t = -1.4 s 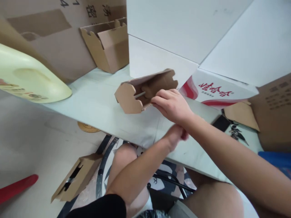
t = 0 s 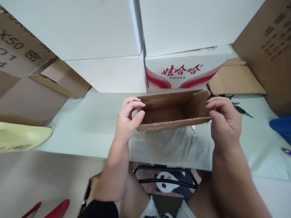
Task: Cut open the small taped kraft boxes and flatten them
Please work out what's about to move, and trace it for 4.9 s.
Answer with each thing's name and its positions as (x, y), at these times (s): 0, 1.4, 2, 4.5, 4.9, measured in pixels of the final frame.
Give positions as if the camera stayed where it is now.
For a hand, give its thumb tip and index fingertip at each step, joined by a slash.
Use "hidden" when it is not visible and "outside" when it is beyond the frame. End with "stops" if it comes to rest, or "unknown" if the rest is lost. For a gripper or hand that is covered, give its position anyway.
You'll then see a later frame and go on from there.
small taped kraft box: (174, 110) (171, 111) (171, 110) (175, 119) (174, 115)
left hand: (144, 111)/(144, 107) (136, 108)/(150, 96) (154, 114)/(138, 90) unknown
right hand: (210, 111)/(204, 110) (207, 117)/(192, 115) (191, 117)/(202, 99) (190, 120)/(200, 96) (194, 113)/(199, 99)

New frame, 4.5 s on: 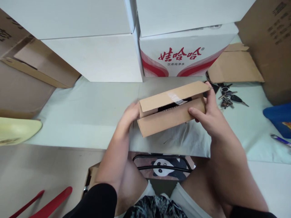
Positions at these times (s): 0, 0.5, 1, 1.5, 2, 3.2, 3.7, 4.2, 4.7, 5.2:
small taped kraft box: (172, 109) (170, 105) (169, 101) (172, 100) (177, 118) (175, 120) stops
white utility knife: hidden (185, 119) (188, 117) (198, 106) hidden (223, 117) (215, 119) (210, 119) (215, 119) (220, 117)
right hand: (187, 109)/(199, 84) (191, 102)/(198, 87) (187, 112)/(190, 112) (194, 110)/(196, 108) unknown

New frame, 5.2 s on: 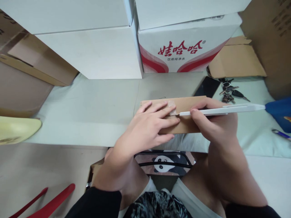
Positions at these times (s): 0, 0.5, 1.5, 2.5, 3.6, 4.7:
small taped kraft box: (175, 115) (175, 115) (176, 113) (174, 113) (173, 116) (170, 120)
white utility knife: (222, 110) (239, 108) hidden hidden (179, 97) (179, 97)
left hand: (173, 134)/(178, 122) (173, 133)/(179, 122) (168, 135)/(175, 116) (150, 101)/(144, 110) (148, 107)/(154, 114) (143, 110)/(151, 119)
right hand: (190, 110)/(191, 116) (205, 108)/(205, 112) (202, 95)/(195, 95) (201, 102)/(199, 102) (220, 108)/(198, 108) (218, 118)/(188, 119)

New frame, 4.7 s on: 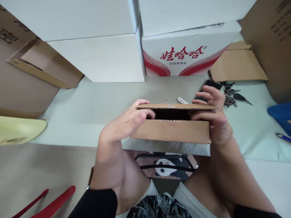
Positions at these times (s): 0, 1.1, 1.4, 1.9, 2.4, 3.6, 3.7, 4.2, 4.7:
small taped kraft box: (173, 122) (176, 124) (177, 124) (165, 116) (159, 110) (162, 109) (164, 111) (166, 105) (167, 101)
left hand: (147, 113)/(154, 122) (134, 137)/(145, 109) (144, 147)/(147, 110) (137, 111)/(132, 95) (129, 96)/(134, 94) (124, 91)/(132, 93) (127, 92)/(135, 94) (124, 88)/(132, 92) (122, 85)/(132, 89)
right hand: (220, 121)/(190, 122) (231, 107)/(210, 114) (231, 103)/(212, 113) (216, 101)/(207, 95) (193, 121)/(188, 104) (184, 116)/(190, 92) (187, 111)/(188, 94) (186, 113)/(190, 92) (191, 107)/(191, 92)

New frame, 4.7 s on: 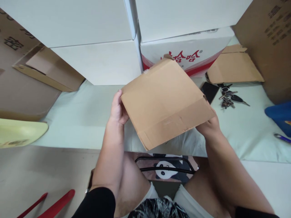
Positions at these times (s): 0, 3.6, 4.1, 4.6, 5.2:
small taped kraft box: (165, 103) (178, 88) (189, 88) (188, 87) (175, 74)
left hand: (121, 88)/(131, 91) (153, 116)/(138, 82) (149, 117)/(151, 97) (136, 93)/(136, 92) (129, 91)/(127, 89)
right hand: (189, 109)/(188, 94) (198, 99)/(205, 89) (207, 97)/(214, 97) (217, 98)/(214, 96) (231, 97)/(211, 93)

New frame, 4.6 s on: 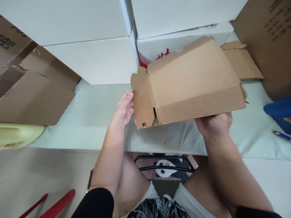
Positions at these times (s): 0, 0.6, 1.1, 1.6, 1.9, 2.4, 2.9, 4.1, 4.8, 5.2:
small taped kraft box: (186, 85) (173, 72) (151, 75) (155, 75) (167, 77) (187, 71) (205, 76) outside outside outside
left hand: (133, 92)/(133, 91) (125, 90)/(124, 88) (125, 90)/(116, 89) (130, 92)/(118, 88) (134, 97)/(121, 88) (142, 95)/(132, 89) (151, 106)/(148, 99) (238, 55)/(213, 50) (281, 82)/(253, 73) (239, 74)/(219, 67)
right hand: (216, 96)/(212, 94) (230, 95)/(209, 90) (219, 97)/(215, 91) (204, 103)/(205, 98) (194, 105)/(204, 88) (227, 98)/(234, 84) (270, 88)/(272, 75) outside outside outside

